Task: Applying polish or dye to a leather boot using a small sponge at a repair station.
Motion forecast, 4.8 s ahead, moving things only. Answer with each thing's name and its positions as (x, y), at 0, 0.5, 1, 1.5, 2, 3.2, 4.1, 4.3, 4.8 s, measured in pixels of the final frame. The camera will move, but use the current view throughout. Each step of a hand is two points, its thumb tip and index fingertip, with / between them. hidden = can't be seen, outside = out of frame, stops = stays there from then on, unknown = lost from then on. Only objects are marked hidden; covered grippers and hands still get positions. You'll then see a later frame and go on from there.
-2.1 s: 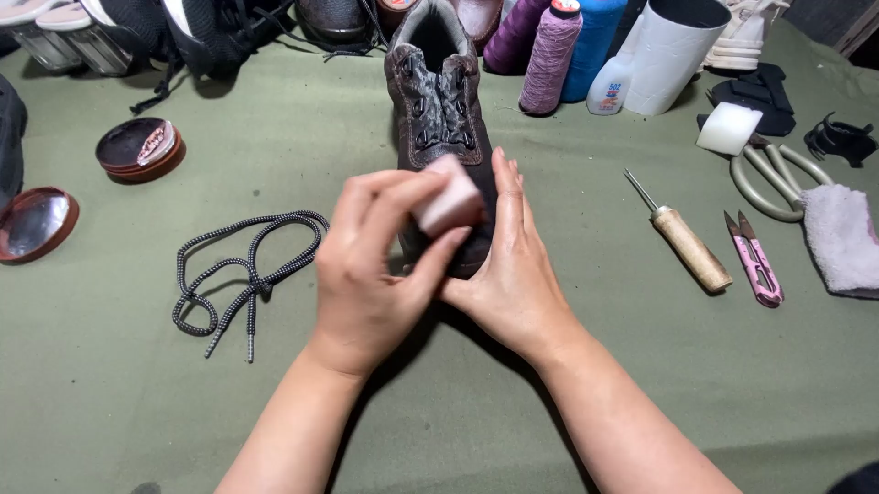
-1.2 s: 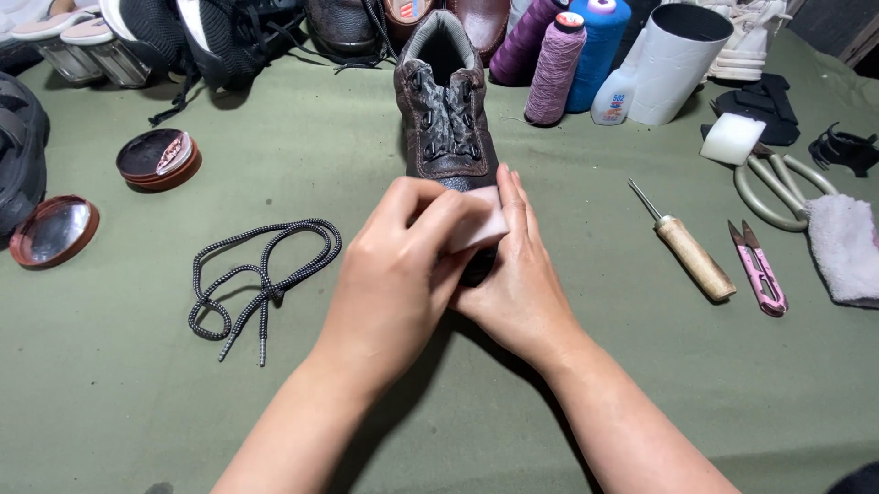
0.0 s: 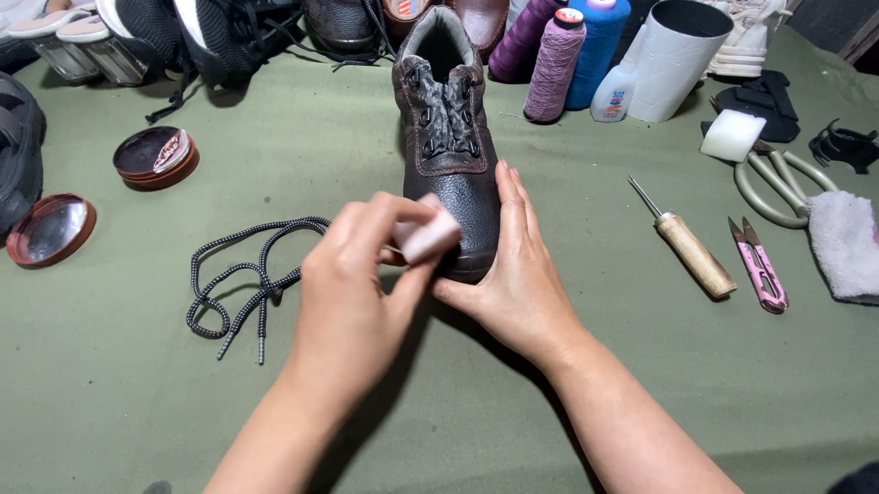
small pink polish-stained sponge: (429, 232) (514, 222) (496, 166) (453, 181) (443, 222) (491, 156) (452, 218) (479, 220) (493, 179)
left hand: (437, 254)/(435, 225) (501, 230)/(497, 224) (491, 173)/(482, 166) (439, 193)/(448, 158) (427, 251)/(436, 198) (488, 165)/(479, 154) (439, 232)/(445, 197) (467, 245)/(474, 241) (500, 187)/(501, 184)
right hand: (438, 288)/(505, 166) (454, 258)/(503, 175) (432, 280)/(517, 168) (424, 284)/(518, 187) (425, 283)/(516, 188) (428, 281)/(505, 177) (433, 279)/(515, 185) (464, 272)/(518, 188) (431, 276)/(489, 168)

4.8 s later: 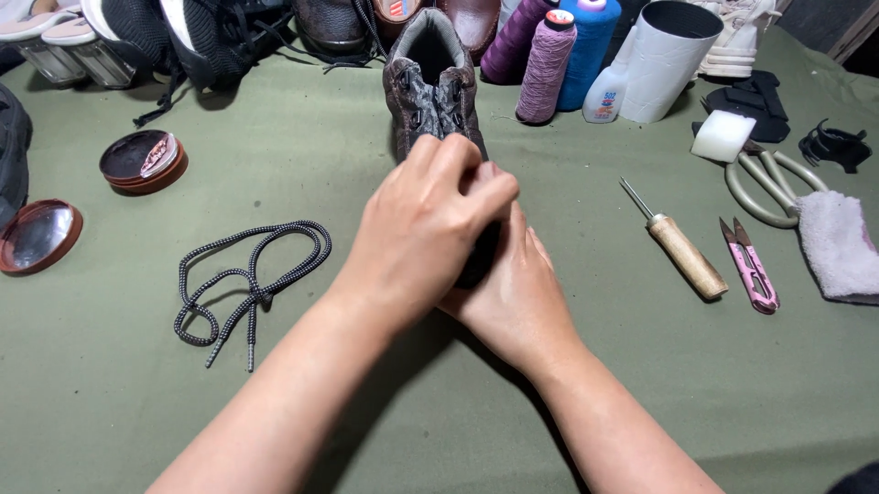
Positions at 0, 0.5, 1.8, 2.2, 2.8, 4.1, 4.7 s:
small pink polish-stained sponge: (483, 181) (448, 167) (504, 204) (487, 162) (421, 179) (481, 154) (428, 219)
left hand: (490, 189)/(491, 186) (459, 190)/(447, 159) (492, 219)/(499, 202) (481, 165)/(483, 162) (437, 192)/(406, 171) (477, 167)/(482, 154) (436, 226)/(418, 221)
right hand: (422, 279)/(479, 170) (409, 285)/(505, 187) (444, 258)/(454, 212) (422, 286)/(502, 172) (408, 290)/(506, 187) (425, 280)/(492, 180) (418, 284)/(503, 186)

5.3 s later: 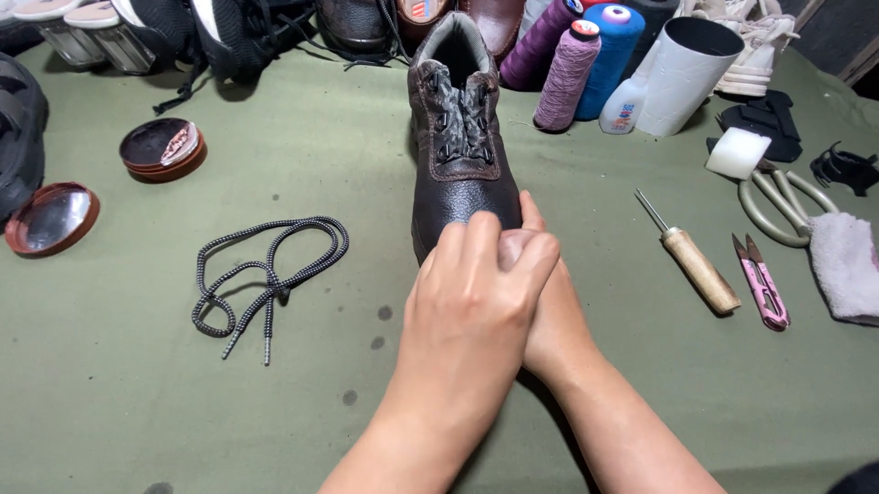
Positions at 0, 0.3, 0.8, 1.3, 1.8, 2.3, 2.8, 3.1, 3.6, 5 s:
small pink polish-stained sponge: (514, 248) (538, 211) (493, 161) (456, 267) (465, 228) (505, 222) stops
left hand: (499, 250)/(518, 263) (516, 206)/(533, 227) (491, 170)/(478, 157) (460, 275)/(451, 255) (438, 267)/(472, 215) (480, 299)/(435, 207) (488, 321)/(439, 214) stops
right hand: (470, 271)/(526, 191) (453, 279)/(523, 189) (433, 288)/(526, 192) (443, 293)/(525, 191) (452, 274)/(512, 168) (475, 243)/(510, 205) (475, 244)/(511, 207) (469, 248)/(505, 204) (471, 246)/(505, 204) (475, 247)/(508, 211)

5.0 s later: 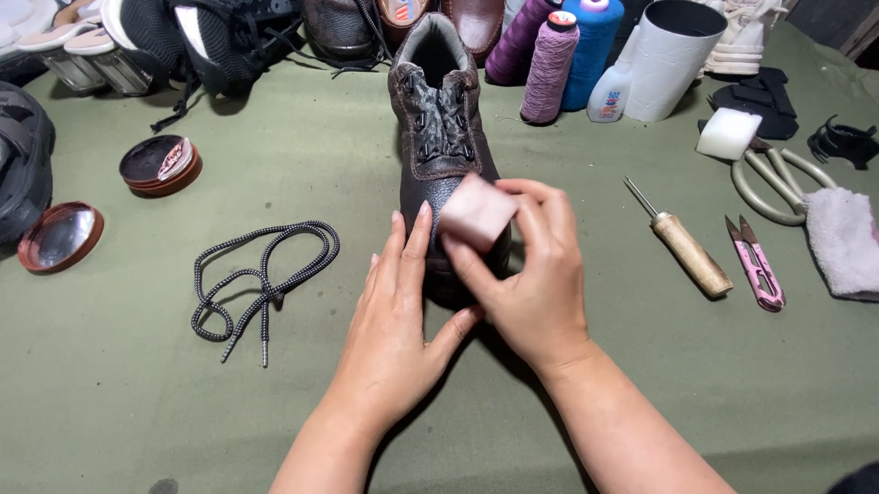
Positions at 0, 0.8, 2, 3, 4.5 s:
small pink polish-stained sponge: (477, 213) (486, 216) (506, 223) (486, 232) (488, 218)
left hand: (472, 315)/(422, 209) (459, 299)/(406, 212) (461, 297)/(407, 214) (458, 297)/(408, 214) (452, 280)/(448, 210)
right hand: (454, 239)/(485, 202) (464, 234)/(496, 194) (489, 236)/(520, 205) (478, 252)/(494, 218) (468, 240)/(496, 202)

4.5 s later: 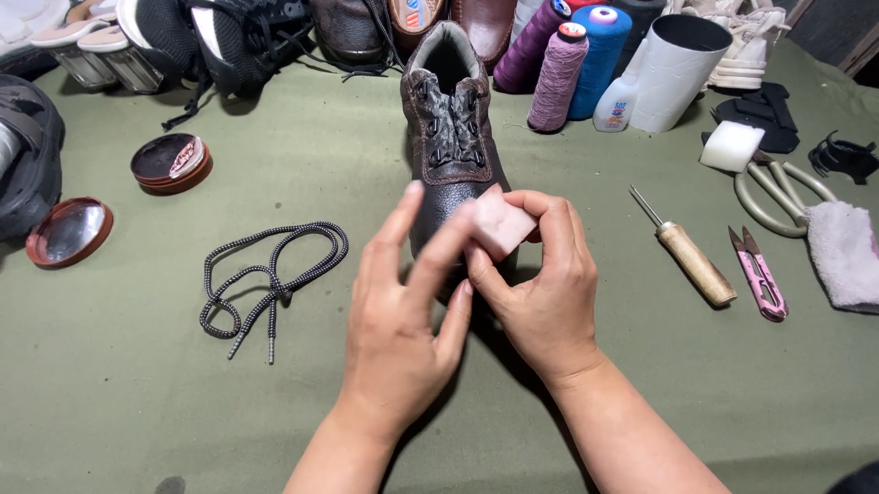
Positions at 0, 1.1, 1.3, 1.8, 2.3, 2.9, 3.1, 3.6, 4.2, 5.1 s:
small pink polish-stained sponge: (500, 224) (478, 203) (441, 191) (468, 186) (482, 193) (471, 207) (496, 201) (457, 187) hidden hidden
left hand: (463, 283)/(462, 214) (495, 220)/(457, 192) (450, 215)/(434, 174) (481, 209)/(453, 188) (485, 187)/(472, 182) (489, 222)/(471, 222) (507, 198)/(475, 205) (455, 191)/(439, 196) (462, 176)/(469, 185) (499, 209)/(496, 232)
right hand: (479, 245)/(508, 208) (539, 220)/(552, 184) stops

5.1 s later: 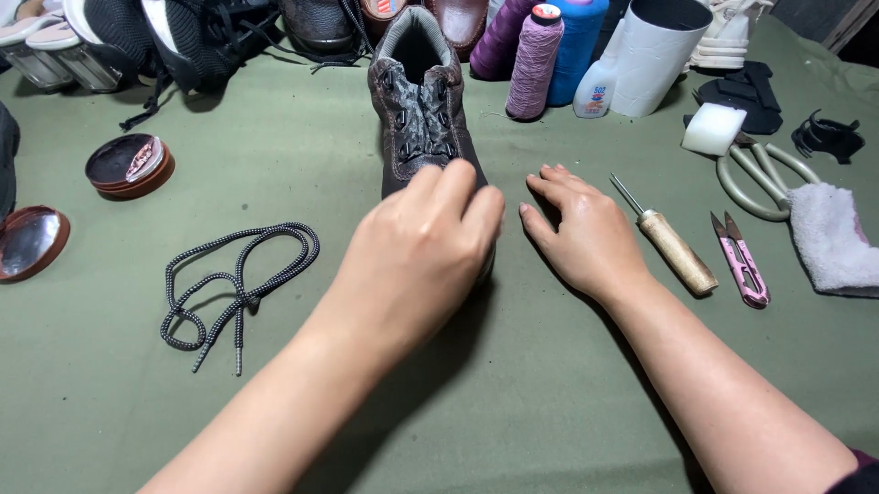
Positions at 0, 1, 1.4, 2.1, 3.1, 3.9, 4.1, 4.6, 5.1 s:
small pink polish-stained sponge: hidden (497, 230) (475, 148) (438, 228) (456, 178) (536, 263) (514, 195) (389, 196) (417, 278)
left hand: (467, 205)/(464, 229) (496, 226)/(474, 234) (473, 156)/(459, 140) (413, 263)/(422, 213) (466, 198)/(456, 152) (519, 244)/(533, 228) (500, 201)/(502, 194) (379, 224)/(383, 174) (422, 300)/(417, 250)

